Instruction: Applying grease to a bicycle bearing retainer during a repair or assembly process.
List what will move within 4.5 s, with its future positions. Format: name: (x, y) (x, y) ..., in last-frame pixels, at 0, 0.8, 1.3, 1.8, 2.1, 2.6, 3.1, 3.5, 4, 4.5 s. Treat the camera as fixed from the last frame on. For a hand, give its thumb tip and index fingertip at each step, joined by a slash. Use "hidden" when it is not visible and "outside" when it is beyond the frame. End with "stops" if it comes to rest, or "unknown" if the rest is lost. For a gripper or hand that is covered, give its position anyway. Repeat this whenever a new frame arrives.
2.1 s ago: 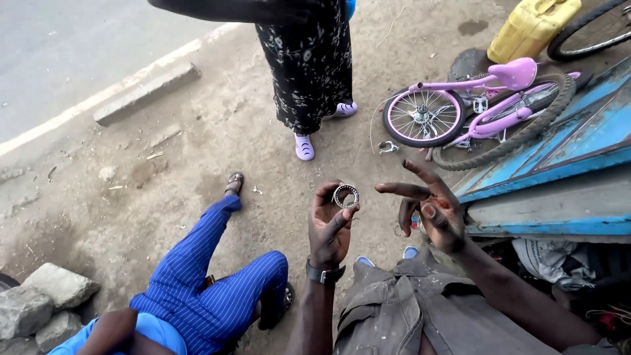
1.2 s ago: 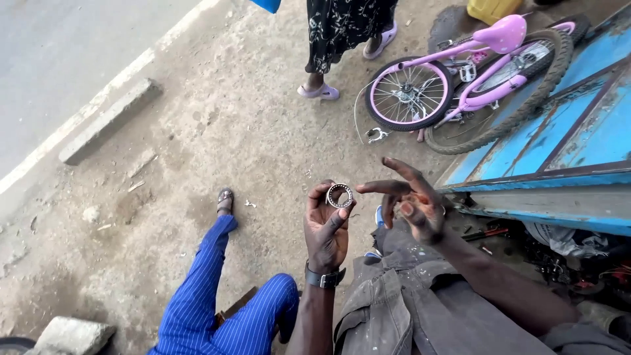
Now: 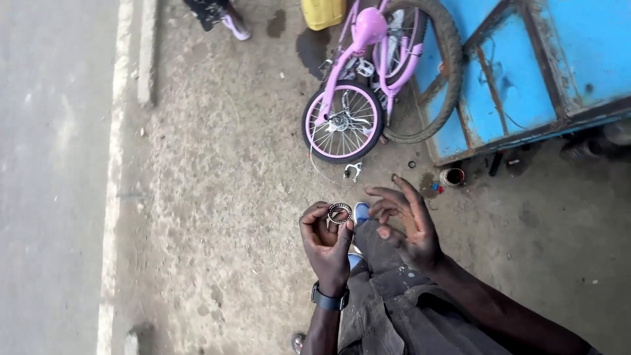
metal ball bearing retainer ring: (339, 213) (383, 188) (408, 174) (404, 171) (405, 172) (405, 172) (405, 172) (405, 172) hidden hidden
white tub of red grease: (452, 177) (452, 177) (452, 177) (452, 177) (452, 177) (451, 178) (398, 192) (393, 195) (386, 182) (381, 167)
left hand: (348, 224)/(326, 214) (383, 185)/(388, 163) (369, 166)/(374, 158) (366, 171)/(371, 166) (369, 168)/(373, 164) (380, 175)/(383, 174) (404, 172)/(411, 176) (391, 174)/(401, 185) (370, 162)/(383, 162) (361, 148)/(376, 149)
right hand: (382, 229)/(393, 178) (385, 170)/(428, 164) (404, 167)/(426, 166) (399, 167)/(415, 167) (415, 181)/(415, 171) (442, 173)/(470, 176) (410, 192)/(432, 189) (397, 206)/(412, 192) (376, 184)/(387, 168) (385, 196)/(392, 174)

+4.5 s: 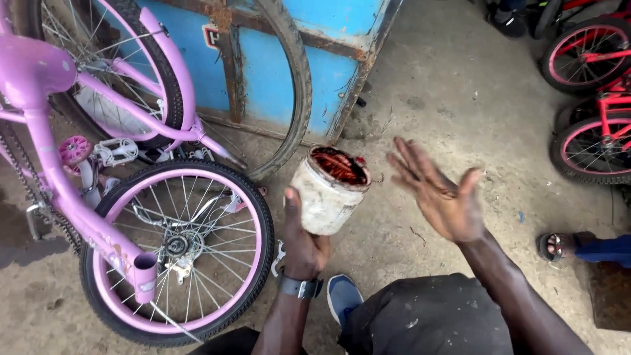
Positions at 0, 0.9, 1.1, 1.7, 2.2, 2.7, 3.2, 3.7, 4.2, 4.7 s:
white tub of red grease: (329, 190) (325, 206) (320, 205) (327, 211) (320, 212) (317, 211) (321, 208) (337, 215) (341, 220) (327, 212)
left hand: (285, 187)/(303, 163) (280, 209)/(306, 181) (276, 210)/(299, 176) (295, 201)/(313, 185) (290, 196)/(313, 190) (288, 193)/(304, 187) (292, 193)/(307, 185) (304, 194)/(327, 186) (312, 191)/(338, 197) (288, 189)/(325, 196)
right hand: (490, 171)/(412, 135) (407, 220)/(352, 196) (390, 243)/(356, 207) (393, 242)/(359, 231) (406, 235)/(386, 227) (389, 236)/(360, 211) (441, 172)/(374, 187) (444, 201)/(379, 156) (352, 272)/(350, 165) (398, 270)/(397, 168)

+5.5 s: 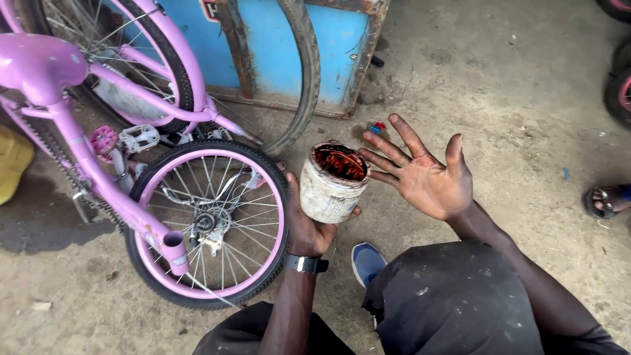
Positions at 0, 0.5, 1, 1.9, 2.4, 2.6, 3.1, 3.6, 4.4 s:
white tub of red grease: (333, 182) (367, 196) (382, 167) stops
left hand: (288, 166)/(328, 162) (331, 185)/(363, 181) (349, 198)/(354, 198) (300, 196)/(298, 195) (319, 203)/(318, 203) (331, 222)/(322, 202) (365, 224)/(360, 202) (273, 192)/(264, 180) (325, 220)/(321, 208)
right hand: (469, 137)/(393, 115) (369, 204)/(374, 142) (373, 174)/(390, 135) (336, 281)/(293, 249) (331, 202)/(310, 177) (367, 251)/(340, 220) (403, 282)/(373, 248) (380, 206)/(349, 177) (370, 184)/(344, 167)

